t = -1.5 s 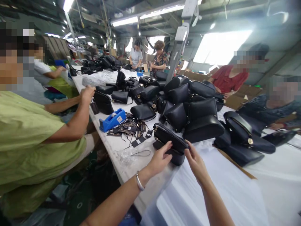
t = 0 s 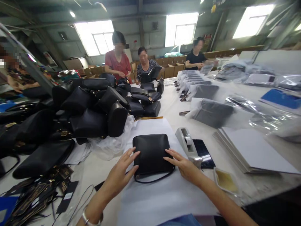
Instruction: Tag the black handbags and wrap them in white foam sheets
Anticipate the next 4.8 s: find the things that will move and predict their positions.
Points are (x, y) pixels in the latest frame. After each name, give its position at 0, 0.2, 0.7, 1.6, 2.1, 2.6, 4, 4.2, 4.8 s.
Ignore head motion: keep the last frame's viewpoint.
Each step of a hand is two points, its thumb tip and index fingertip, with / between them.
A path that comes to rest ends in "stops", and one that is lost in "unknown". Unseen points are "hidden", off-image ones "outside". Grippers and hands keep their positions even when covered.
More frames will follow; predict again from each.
white foam sheet: (155, 185) (155, 185) (155, 185) (147, 133) (147, 131) (146, 131) (153, 144) (154, 147) (154, 173)
left hand: (134, 167)/(139, 154) (149, 169)/(151, 153) (148, 168)/(150, 154) (146, 173)/(149, 154) (144, 173)/(150, 154) (137, 149)/(140, 138) (155, 166)/(156, 153) stops
right hand: (181, 163)/(164, 159) (197, 162)/(188, 155) (220, 180)/(218, 175) (151, 124)/(151, 124) (150, 125)/(152, 124) (152, 124)/(151, 125) (177, 168)/(170, 168) (181, 218)/(174, 198) (178, 210)/(175, 207)

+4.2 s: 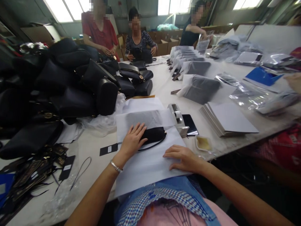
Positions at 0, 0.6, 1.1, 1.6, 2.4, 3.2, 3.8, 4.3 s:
white foam sheet: (146, 121) (147, 141) (149, 143) (148, 144) (147, 130) stops
left hand: (146, 138)/(146, 127) (146, 137)/(146, 127) (147, 136)/(146, 127) (147, 135)/(146, 127) (143, 134)/(143, 129) (137, 125)/(136, 126) (136, 120)/(135, 121) (145, 126)/(148, 122)
right hand: (168, 167)/(163, 156) (166, 164)/(164, 162) (167, 160)/(166, 162) (159, 170)/(159, 170) (151, 126)/(151, 128) (156, 120)/(155, 120) (154, 116)/(155, 117) (154, 116)/(156, 117)

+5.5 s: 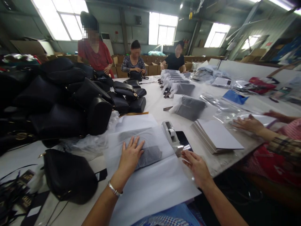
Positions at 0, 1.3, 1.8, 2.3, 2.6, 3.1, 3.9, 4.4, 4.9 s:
black handbag: (141, 149) (141, 147) (139, 146) (139, 147) (139, 147) (136, 149) (133, 146) (132, 147) (129, 133)
white foam sheet: (141, 149) (140, 145) (139, 146) (139, 147) (139, 148) (136, 149) (133, 146) (132, 147) (129, 133)
strip of clear tape: (182, 155) (143, 131) hidden hidden hidden hidden hidden hidden hidden
strip of clear tape: hidden hidden hidden (180, 140) (180, 154) (171, 149) (122, 131) (129, 138) hidden
right hand: (185, 151)/(182, 150) (144, 133)/(144, 128) (172, 132)/(173, 132) (182, 144)/(181, 144) (180, 152)/(180, 154) (172, 150)/(170, 152) (127, 140)/(130, 132) (140, 155)/(134, 141) (138, 139)/(132, 129)

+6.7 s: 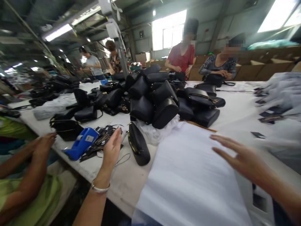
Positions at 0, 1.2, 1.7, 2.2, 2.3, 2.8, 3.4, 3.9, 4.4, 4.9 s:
black handbag: (139, 144) (171, 156) (189, 176) (190, 178) (192, 177) (195, 183) (193, 190) (193, 190) (193, 190) (190, 184)
white foam sheet: (190, 179) (190, 179) (190, 179) (190, 179) (190, 179) (190, 179) outside outside outside (201, 153)
left hand: (122, 135)/(121, 129) (142, 150)/(147, 141) (146, 160)/(157, 160) (177, 181)/(176, 156) (179, 182)/(178, 156) (178, 196)/(183, 179) outside outside (156, 211)/(166, 208) (187, 177)/(192, 164)

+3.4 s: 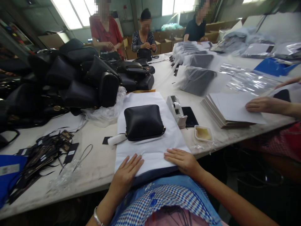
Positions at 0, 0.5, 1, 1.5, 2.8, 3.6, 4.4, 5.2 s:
white foam sheet: (148, 148) (148, 149) (150, 144) (147, 105) (139, 102) (143, 120) (147, 130) (147, 140)
left hand: (131, 170)/(143, 160) (141, 184)/(148, 175) (125, 153)/(131, 144) (141, 122)/(140, 111) (131, 101)/(134, 100) (132, 133)/(135, 131) (143, 142)/(145, 131) (143, 141)/(145, 131)
right hand: (175, 160)/(164, 158) (185, 166)/(180, 162) (198, 130)/(196, 127) (151, 100)/(151, 93) (149, 106)/(146, 104) (164, 124)/(158, 124) (163, 163)/(161, 158) (161, 148)/(161, 150)

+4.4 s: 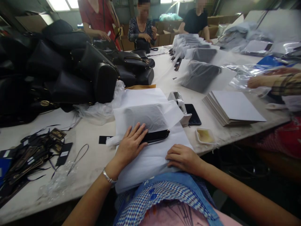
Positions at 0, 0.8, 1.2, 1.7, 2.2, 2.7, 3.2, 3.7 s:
white foam sheet: (148, 129) (150, 140) (149, 137) (148, 128) (147, 124) stops
left hand: (146, 142)/(148, 130) (147, 142)/(148, 131) (151, 152)/(149, 133) (136, 139)/(145, 135) (131, 132)/(141, 128) (137, 117)/(136, 119) (151, 128)/(155, 122) (153, 132)/(154, 122)
right hand: (168, 165)/(165, 159) (166, 149)/(166, 152) (165, 140)/(165, 141) (157, 148)/(154, 124) (168, 126)/(160, 123) (158, 115)/(161, 117) (166, 108)/(166, 108) (185, 109)/(183, 112)

